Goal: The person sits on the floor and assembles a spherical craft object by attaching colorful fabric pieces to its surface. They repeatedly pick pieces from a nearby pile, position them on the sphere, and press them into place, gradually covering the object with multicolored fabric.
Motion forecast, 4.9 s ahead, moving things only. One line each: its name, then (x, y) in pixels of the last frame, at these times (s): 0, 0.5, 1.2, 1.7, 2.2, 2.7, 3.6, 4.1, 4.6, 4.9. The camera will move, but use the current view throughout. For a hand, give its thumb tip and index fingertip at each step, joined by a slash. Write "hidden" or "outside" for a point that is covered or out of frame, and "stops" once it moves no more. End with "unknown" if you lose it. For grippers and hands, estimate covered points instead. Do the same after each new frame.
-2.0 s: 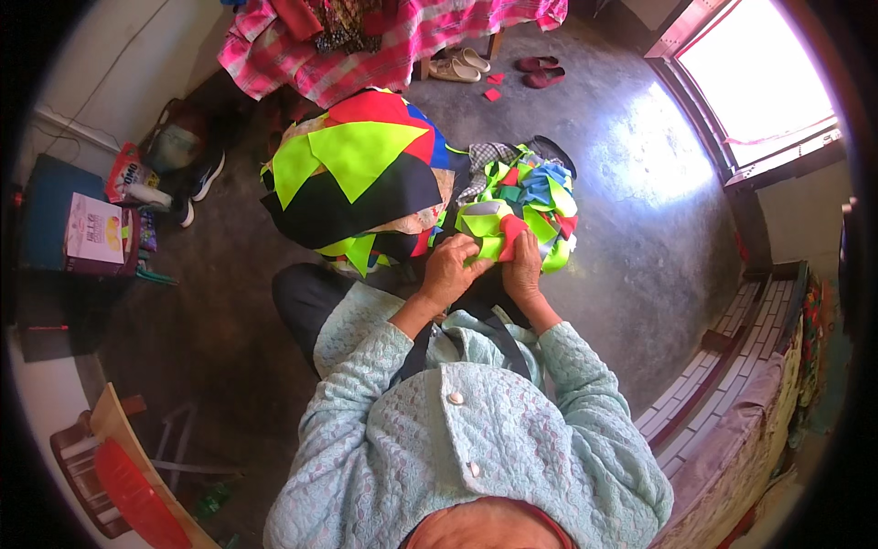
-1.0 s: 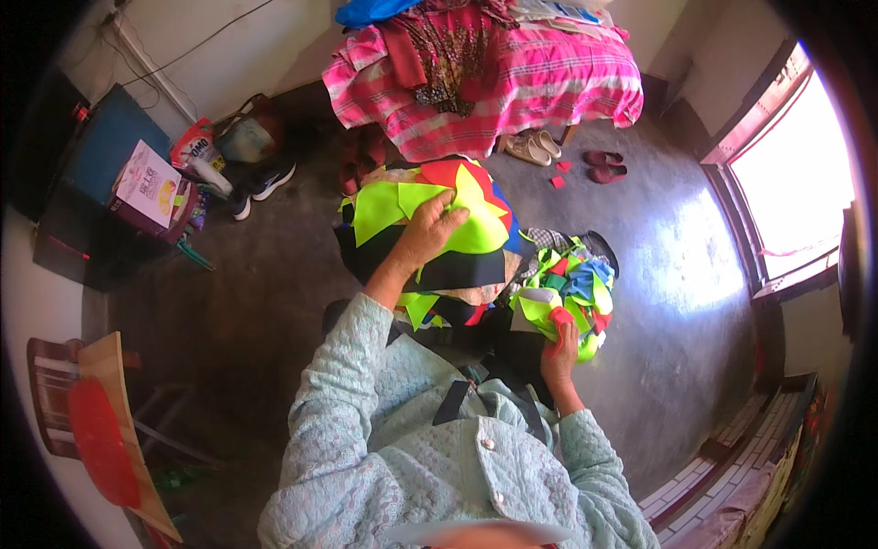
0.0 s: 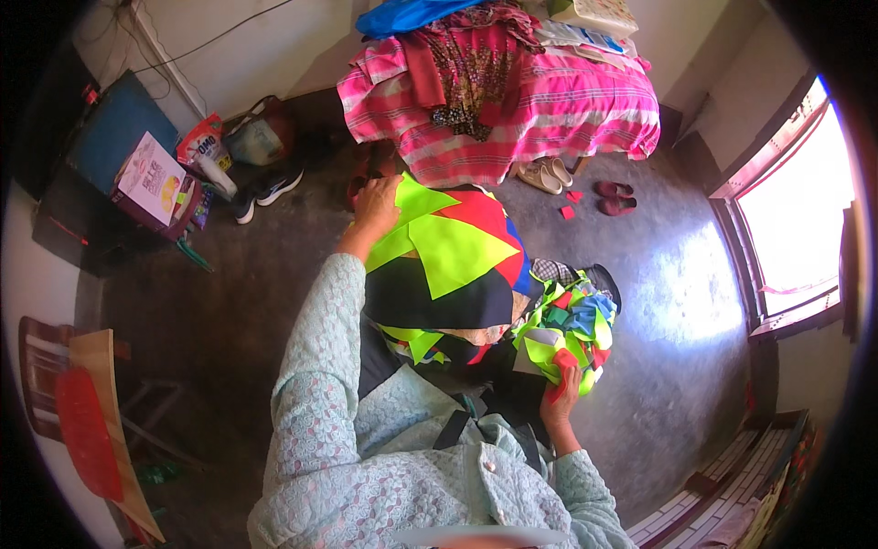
large neon yellow fabric piece: hidden hidden hidden (540, 359) (542, 357) (543, 350) (543, 342) (485, 318) (432, 307) (430, 295)
left hand: (396, 204)/(401, 178) (427, 212)/(423, 205) (450, 258)/(442, 226) (524, 358)/(529, 337) (524, 355)/(526, 348) (526, 334)/(526, 329) (493, 300)/(495, 295) (429, 249)/(433, 243) (367, 219)/(371, 213) (344, 241)/(353, 224)

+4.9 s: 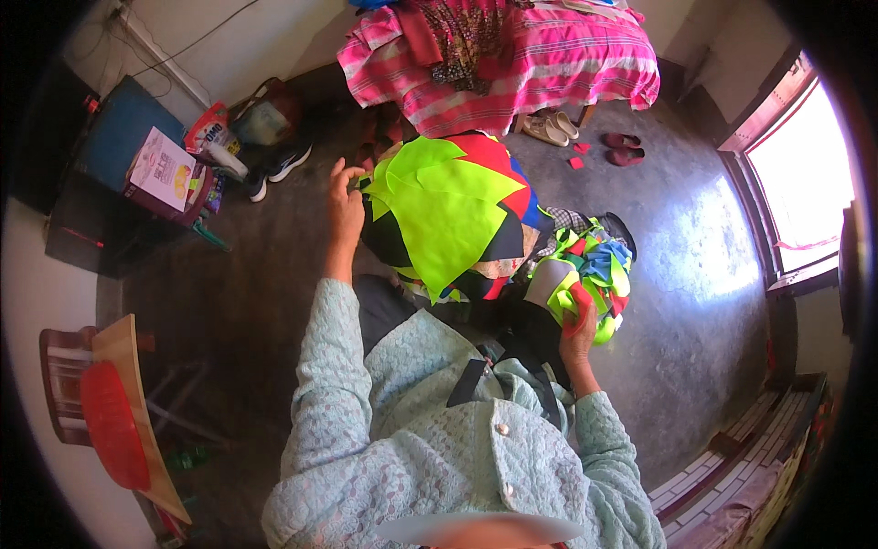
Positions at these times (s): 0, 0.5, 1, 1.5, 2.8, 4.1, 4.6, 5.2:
large neon yellow fabric piece: (439, 228) (460, 231) stops
neon yellow fabric piece: hidden (561, 299) (561, 299) (562, 298) (561, 297) (526, 164) (489, 167) (492, 161)
red fabric piece: (579, 303) (578, 306) (574, 305) (573, 306) (563, 312) (579, 314) stops
left hand: (355, 192)/(362, 174) (430, 223)/(413, 198) (538, 294)/(537, 273) (558, 293)/(560, 286) (551, 309)/(559, 299) (524, 142)/(524, 143) (465, 152)/(462, 136) (487, 203)/(475, 179)
right hand: (567, 307)/(577, 290) (567, 311)/(577, 292) (560, 313)/(578, 298) (562, 312)/(575, 294) (555, 313)/(588, 295) (559, 314)/(568, 306) stops

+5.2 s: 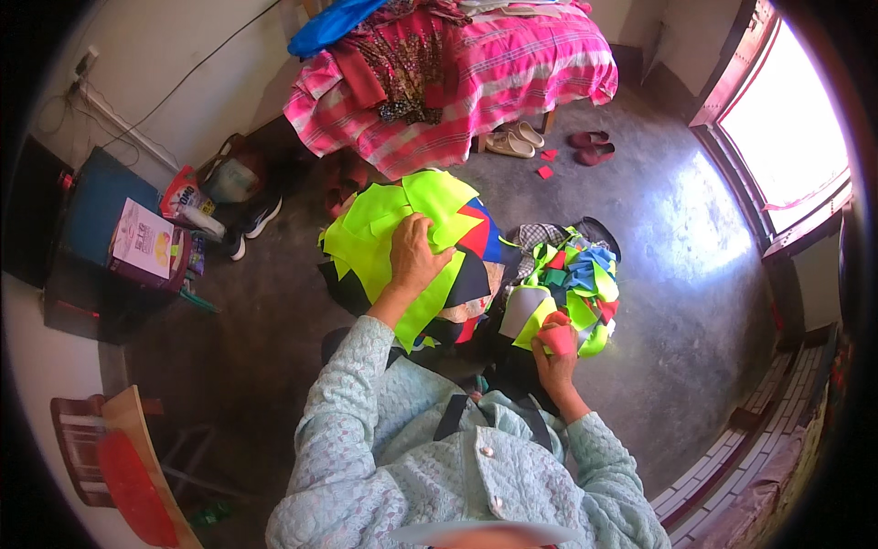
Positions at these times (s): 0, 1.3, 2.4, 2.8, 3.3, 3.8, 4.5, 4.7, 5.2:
neon yellow squarish fabric piece: (534, 325) (532, 325) (540, 373) (490, 373) (490, 266) (458, 258) (459, 267) stops
red fabric piece: (556, 336) (557, 332) (543, 311) (540, 312) (536, 314) (536, 314) (554, 314) (557, 313) (561, 314)
left hand: (447, 243)/(431, 221) (525, 336)/(515, 335) (519, 382)/(512, 375) (472, 374)/(472, 371) (459, 262)/(460, 253) (428, 271)/(419, 250) (508, 325)/(501, 315) (514, 326)/(505, 326) (512, 321)/(502, 323)
right hand: (536, 341)/(543, 331) (536, 338)/(546, 326) (525, 320)/(550, 296) (527, 319)/(542, 296) (526, 320)/(542, 297) (525, 320)/(541, 298) (542, 311)/(548, 297) (550, 311)/(551, 301) (553, 310)/(555, 303)

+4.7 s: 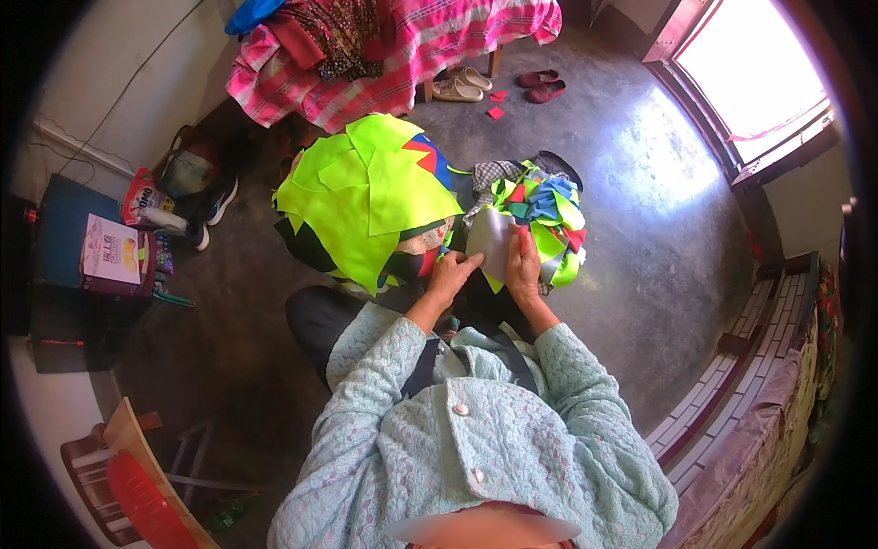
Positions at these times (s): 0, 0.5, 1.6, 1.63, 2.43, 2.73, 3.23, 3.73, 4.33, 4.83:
gray fabric piece: (487, 242) (487, 248) (485, 281) (479, 275) (418, 121) (397, 162) stops
red fabric piece: (520, 239) (524, 240) (507, 239) (505, 240) (504, 242) (508, 241) (513, 240) (520, 243) (510, 245) (510, 263)
left hand: (478, 258)/(469, 261) (474, 252)/(464, 254) (472, 298)/(457, 297) (470, 292)/(454, 292) (380, 134)/(382, 116) (369, 166)/(366, 154) (425, 213)/(423, 203) (484, 247)/(475, 245) (475, 240)/(467, 231) (461, 241)/(456, 232)

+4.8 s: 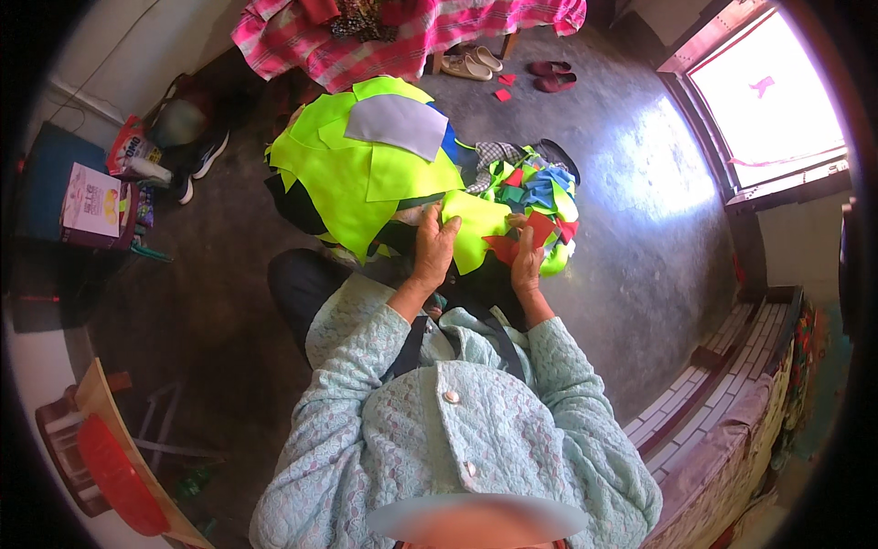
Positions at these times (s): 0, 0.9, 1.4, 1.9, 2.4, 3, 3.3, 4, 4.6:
neon yellow pointed fabric piece: (472, 225) (322, 147) (319, 177) stops
red fabric piece: (506, 246) (502, 228) (504, 229) (507, 232) (507, 248) (517, 248) (498, 243) (370, 139) (308, 114)
left hand: (459, 218)/(454, 208) (314, 151)/(299, 137) (308, 187)/(280, 170) (376, 176)/(358, 148) (448, 230)/(441, 209) (505, 256)/(493, 229) (494, 252)/(486, 238) (359, 117)/(354, 119) (343, 115)/(331, 117)
right hand: (524, 228)/(512, 223) (497, 232)/(503, 219) (497, 232)/(504, 220) (503, 228)/(507, 218) (539, 225)/(526, 219) (545, 231)/(529, 219) (487, 255)/(485, 241) (489, 253)/(492, 240) (483, 258)/(487, 246)

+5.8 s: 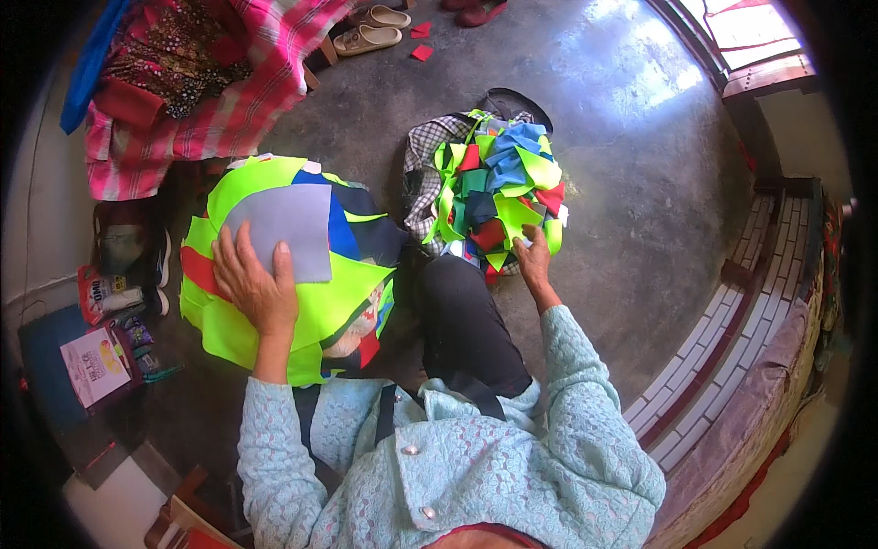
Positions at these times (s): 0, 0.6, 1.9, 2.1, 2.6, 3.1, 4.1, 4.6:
light blue cloth: (514, 154) (514, 154) (514, 154) (521, 153) (431, 100) (347, 125) stops
small neon yellow fabric scrap: hidden hidden hidden hidden hidden (477, 199) (513, 162) (592, 148)
left hand: (282, 246)/(244, 223) (277, 257)/(242, 229) (277, 264)/(240, 237) (281, 259)/(243, 233) (276, 260)/(241, 232) (278, 260)/(242, 233) (276, 250)/(242, 226) (282, 245)/(246, 223)
right hand: (513, 240)/(524, 224) (516, 218)/(519, 212) (504, 198)/(519, 172) (508, 186)/(517, 172) (388, 161)/(400, 121) (481, 229)/(493, 196) (517, 187)/(529, 177) (571, 156)/(576, 150)

